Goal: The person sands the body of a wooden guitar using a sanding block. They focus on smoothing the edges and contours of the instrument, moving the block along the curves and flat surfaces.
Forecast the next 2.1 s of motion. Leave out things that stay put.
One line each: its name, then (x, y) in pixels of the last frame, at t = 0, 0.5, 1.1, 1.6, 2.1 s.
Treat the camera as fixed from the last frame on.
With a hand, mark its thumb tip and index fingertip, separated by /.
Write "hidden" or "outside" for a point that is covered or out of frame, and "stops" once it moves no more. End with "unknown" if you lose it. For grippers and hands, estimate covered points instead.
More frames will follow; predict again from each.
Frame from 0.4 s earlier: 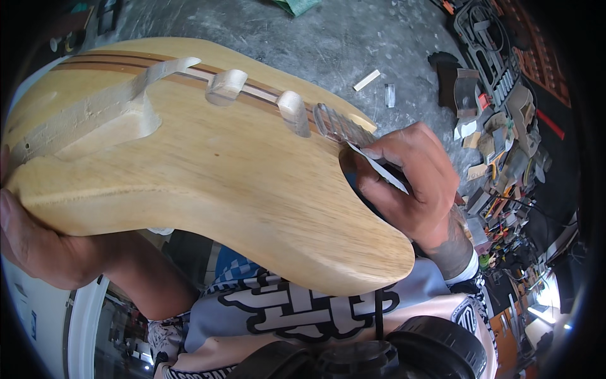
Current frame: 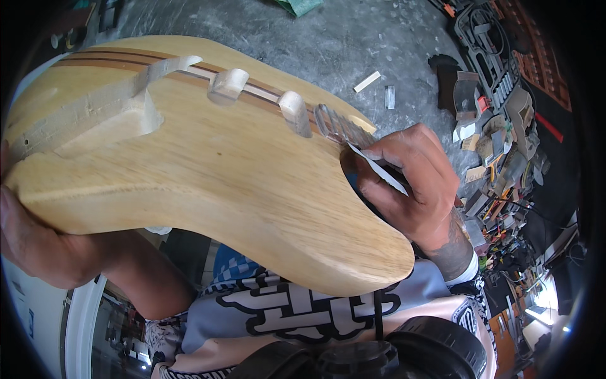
thin sanding block with white sandpaper: (380, 168) (367, 156) (381, 169) (365, 156) (384, 171)
left hand: (25, 200)/(17, 135) (48, 179)/(19, 151) (55, 162)/(18, 155) (54, 152)/(16, 159) unknown
right hand: (358, 180)/(368, 150) (351, 174)/(359, 141) (362, 183)/(368, 151) (363, 161)/(361, 140) (379, 173)/(380, 157)

